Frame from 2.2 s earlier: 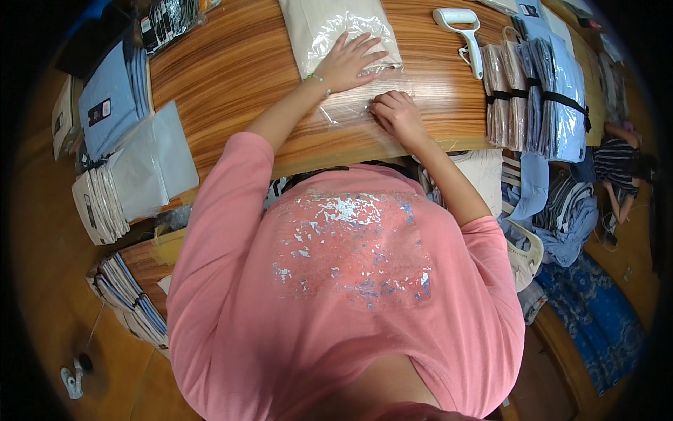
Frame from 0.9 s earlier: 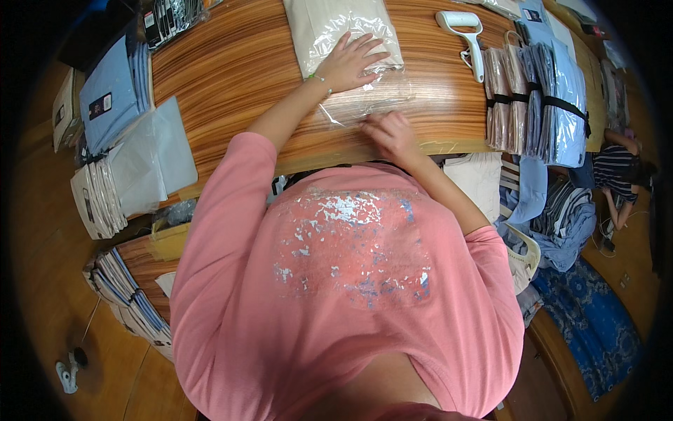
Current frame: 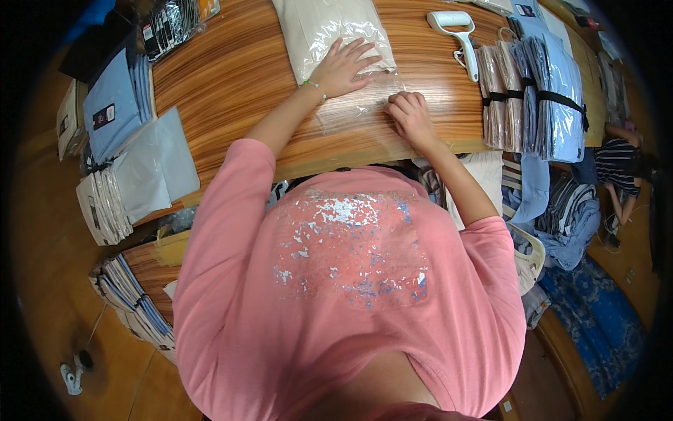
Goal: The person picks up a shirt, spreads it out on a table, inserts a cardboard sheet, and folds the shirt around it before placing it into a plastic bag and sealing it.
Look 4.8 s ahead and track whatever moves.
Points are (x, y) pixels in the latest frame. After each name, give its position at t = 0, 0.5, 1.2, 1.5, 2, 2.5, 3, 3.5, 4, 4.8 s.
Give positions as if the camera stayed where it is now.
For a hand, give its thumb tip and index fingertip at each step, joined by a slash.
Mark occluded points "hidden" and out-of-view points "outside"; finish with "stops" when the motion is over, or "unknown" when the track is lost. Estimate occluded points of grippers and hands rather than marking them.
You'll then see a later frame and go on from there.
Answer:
left hand: (369, 79)/(382, 57) (368, 77)/(380, 56) (367, 78)/(378, 56) (368, 79)/(379, 57) (367, 80)/(378, 58) (369, 87)/(381, 61) (300, 93)/(307, 85) (292, 105)/(300, 96) (308, 108)/(307, 100) (288, 42)/(293, 43)
right hand: (393, 116)/(389, 108) (383, 112)/(377, 104) (388, 126)/(386, 120) (396, 145)/(388, 135) (392, 137)/(387, 123) (324, 177)/(308, 160) (401, 87)/(392, 78) (399, 89)/(394, 83) (394, 105)/(392, 97) (395, 53)/(391, 56)

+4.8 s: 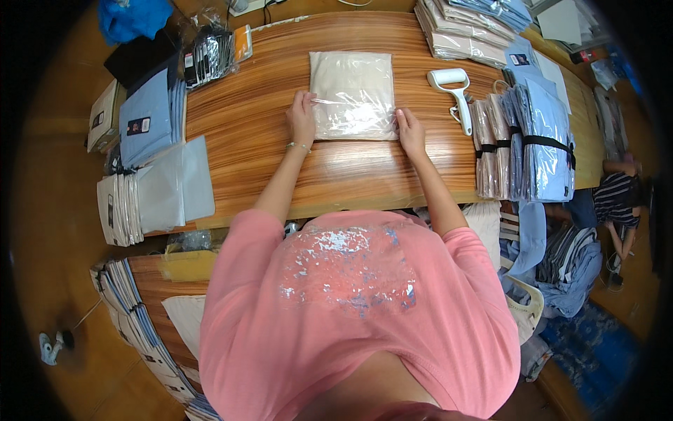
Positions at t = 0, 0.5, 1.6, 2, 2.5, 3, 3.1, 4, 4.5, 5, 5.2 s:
beige folded shirt in clear plastic bag: (353, 96) (353, 96) (352, 93) (354, 84) (353, 96) (351, 95) (350, 94) (354, 120) stops
left hand: (307, 95)/(311, 96) (312, 95)/(310, 99) (313, 109)/(304, 92) (321, 128)/(320, 102) (307, 48)/(294, 41) (341, 64)/(340, 55) (340, 64)/(341, 55) (321, 79)/(318, 66) (356, 107)/(332, 83) (355, 102)/(333, 81) (334, 94)/(323, 75)
right hand: (398, 110)/(395, 113) (394, 110)/(394, 114) (390, 117)/(398, 101) (390, 122)/(385, 110) (377, 45)/(380, 36) (345, 65)/(351, 52) (344, 65)/(349, 53) (373, 73)/(375, 57) (356, 96)/(360, 77) (358, 92)/(361, 73) (370, 83)/(373, 64)

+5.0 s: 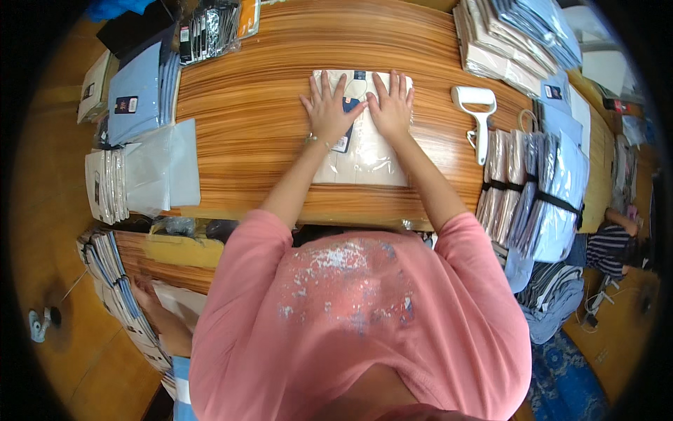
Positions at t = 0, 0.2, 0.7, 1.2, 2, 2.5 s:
beige folded shirt in clear plastic bag: (361, 126) (358, 123) (366, 146) (215, 119) (102, 84) hidden
left hand: (364, 105)/(343, 77) (341, 91)/(333, 68) (340, 113)/(330, 100) (204, 147)/(197, 130) (96, 101)/(90, 111) (111, 48)/(75, 70)
right hand: (369, 94)/(376, 73) (384, 86)/(392, 64) (409, 87)/(405, 83) (263, 118)/(248, 81) (274, 126)/(273, 107) (263, 133)/(264, 120)

